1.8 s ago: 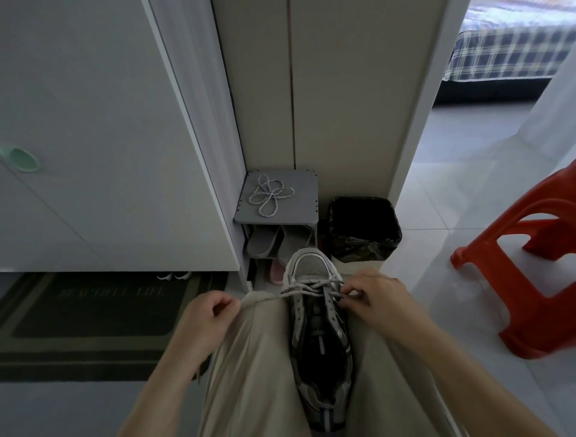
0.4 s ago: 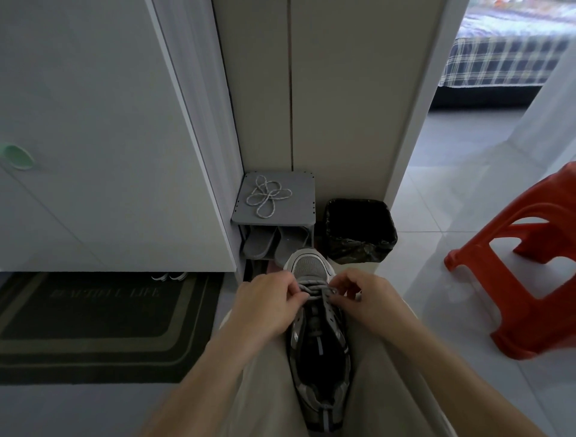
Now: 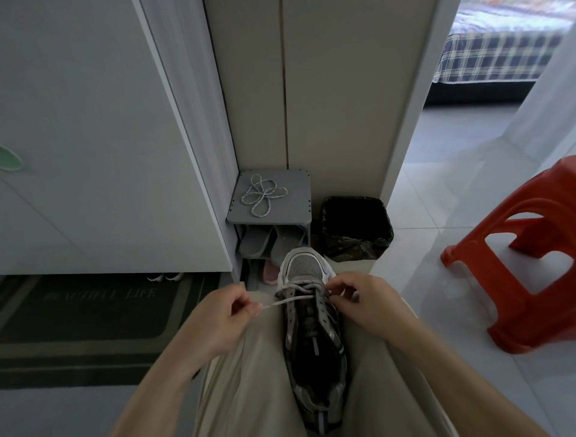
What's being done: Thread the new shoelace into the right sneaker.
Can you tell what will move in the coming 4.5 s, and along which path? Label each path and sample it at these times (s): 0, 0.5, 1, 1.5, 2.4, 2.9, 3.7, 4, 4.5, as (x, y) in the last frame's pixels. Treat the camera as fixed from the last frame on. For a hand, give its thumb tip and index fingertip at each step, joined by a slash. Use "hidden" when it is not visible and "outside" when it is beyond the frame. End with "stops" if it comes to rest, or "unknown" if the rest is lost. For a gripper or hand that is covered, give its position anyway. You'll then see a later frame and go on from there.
light grey shoelace: (292, 296) (294, 295) (306, 308) (304, 309) (303, 306) (283, 286) (292, 204) (277, 177) (274, 299)
left hand: (260, 301)/(253, 310) (275, 296)/(269, 302) (309, 333)/(294, 313) (307, 335)/(293, 318) (287, 302)/(287, 290) (269, 260)/(274, 265) (234, 285)/(236, 289) (238, 288)/(240, 296) (266, 296)/(262, 291)
right hand: (330, 297)/(322, 290) (300, 323)/(321, 303) (338, 331)/(324, 304) (328, 332)/(320, 306) (324, 301)/(324, 300) (287, 264)/(288, 272) (312, 186)/(307, 194) (294, 182)/(292, 184) (281, 306)/(287, 312)

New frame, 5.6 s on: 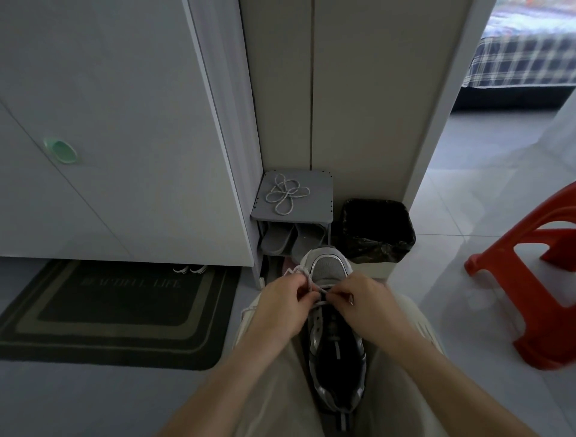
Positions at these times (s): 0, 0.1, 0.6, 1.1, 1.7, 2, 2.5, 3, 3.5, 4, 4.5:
light grey shoelace: (317, 289) (316, 289) (316, 288) (315, 289) (324, 294) (340, 298) (317, 292) (333, 298) (313, 292) (327, 294) (319, 292)
left hand: (319, 289)/(319, 289) (316, 288)/(315, 292) (317, 288)/(315, 296) (318, 284)/(317, 287) (318, 307)/(312, 295) (324, 306)/(317, 300) (318, 306)/(311, 308) stops
right hand: (325, 292)/(323, 295) (326, 290)/(323, 296) (323, 293)/(319, 294) (318, 296)/(310, 290) (351, 298)/(353, 305) (400, 314)/(407, 316) (327, 295)/(329, 295) (397, 321)/(397, 322) (325, 293)/(328, 293) (372, 300)/(373, 296) (328, 298)/(333, 300)

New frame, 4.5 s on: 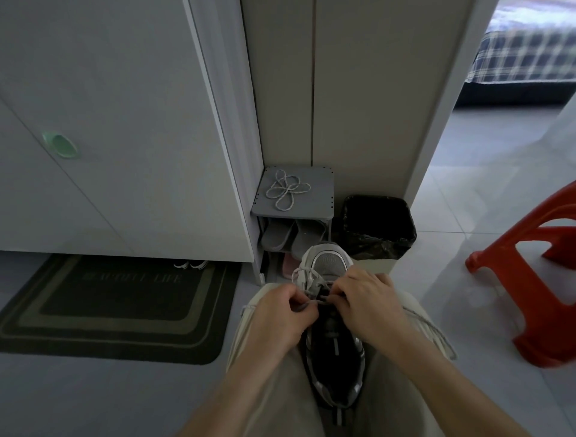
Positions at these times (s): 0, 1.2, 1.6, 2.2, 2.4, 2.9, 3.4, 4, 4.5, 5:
light grey shoelace: (318, 288) (335, 298) (337, 298) (337, 298) (338, 298) (370, 270) (359, 276) (339, 301) (343, 296) (346, 290)
left hand: (318, 300)/(310, 304) (316, 300)/(315, 270) (315, 298)/(320, 270) (314, 300)/(313, 281) (315, 300)/(313, 280) (378, 310)/(366, 292) (350, 308)/(360, 307) (314, 304)/(318, 304) (326, 308)/(333, 307) (344, 300)/(344, 292)
right hand: (327, 294)/(331, 296) (396, 314)/(394, 320) (399, 314)/(396, 320) (407, 305)/(404, 311) (412, 304)/(408, 310) (382, 270)/(379, 260) (390, 255)/(387, 251) (340, 276)/(339, 259) (365, 303)/(369, 297) (360, 302)/(353, 300)

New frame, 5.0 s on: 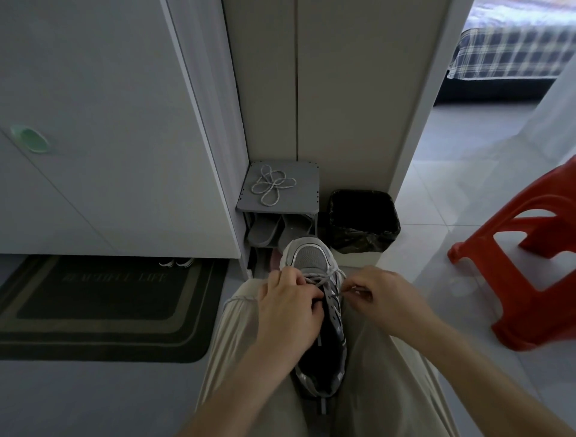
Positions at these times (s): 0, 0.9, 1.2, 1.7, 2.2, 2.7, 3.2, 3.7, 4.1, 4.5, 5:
light grey shoelace: (329, 282) (327, 279) (315, 285) (312, 283) (330, 281) (306, 287) (325, 284) (303, 291) (298, 292) (291, 294) (296, 280)
left hand: (327, 292)/(327, 284) (323, 294)/(323, 291) (284, 289)/(280, 296) (285, 287)/(282, 273) (327, 292)/(324, 294) (232, 313)/(231, 316) (327, 294)/(324, 284) (267, 302)/(268, 304) (249, 311)/(248, 315) (229, 317)/(229, 315) (280, 279)/(281, 278)
right hand: (344, 294)/(337, 292) (322, 313)/(329, 291) (335, 306)/(343, 289) (327, 309)/(336, 292) (334, 310)/(341, 294) (330, 309)/(344, 267) (330, 309)/(345, 269) (330, 308)/(345, 285) (329, 309)/(341, 287) (320, 298)/(320, 282) (307, 277)/(307, 278)

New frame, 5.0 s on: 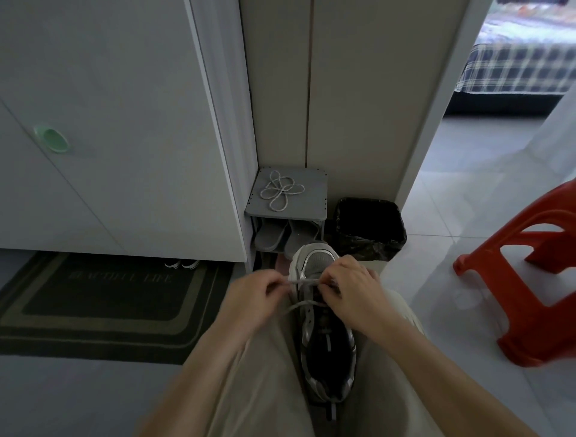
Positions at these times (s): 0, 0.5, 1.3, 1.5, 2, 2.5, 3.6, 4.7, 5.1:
light grey shoelace: (306, 285) (278, 274) (296, 198) (278, 183) (269, 284) (298, 291) (307, 288) (318, 286) (327, 296)
left hand: (291, 284)/(291, 282) (260, 275)/(265, 272) (259, 286)/(259, 285) (262, 280)/(262, 289) (282, 287)/(283, 289) (292, 293)/(290, 292) (303, 290)/(297, 297) (322, 298)/(310, 288) (317, 300)/(311, 297)
right hand: (318, 282)/(317, 283) (287, 277)/(294, 281) (309, 174)/(308, 180) (296, 179)/(294, 184) (305, 309)/(302, 304) (322, 301)/(317, 296) (316, 300)/(310, 290) (338, 303)/(338, 303) (389, 315)/(390, 316)

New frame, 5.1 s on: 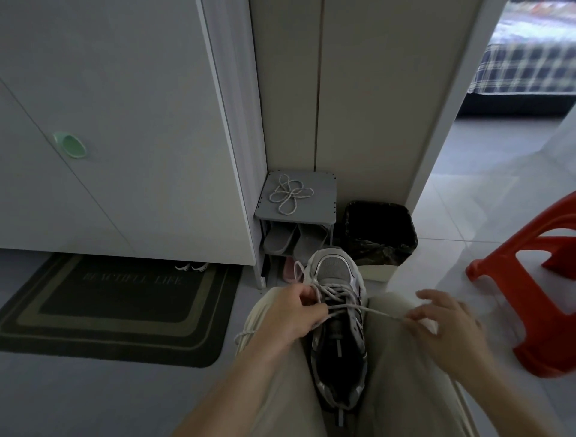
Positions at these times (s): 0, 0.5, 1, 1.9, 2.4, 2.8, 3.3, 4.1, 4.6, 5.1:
light grey shoelace: (337, 301) (307, 290) (332, 302) (342, 299) (333, 294) (345, 298) (348, 299) (351, 301) (357, 301) (400, 256)
left hand: (327, 305)/(322, 302) (270, 263)/(267, 269) (324, 293)/(327, 298) (309, 291)/(311, 287) (321, 281)/(322, 288) (322, 277)/(330, 282) (336, 278)/(321, 294) (323, 267)/(322, 285) (320, 275)/(319, 287) (405, 308)/(398, 297)
right hand: (401, 321)/(402, 323) (331, 299)/(333, 295) (352, 303)/(355, 306) (404, 305)/(398, 311) (361, 302)/(363, 308) (408, 311)/(408, 319) (370, 305)/(369, 292) (421, 310)/(423, 321) (438, 306)/(444, 327) (431, 271)/(413, 261)

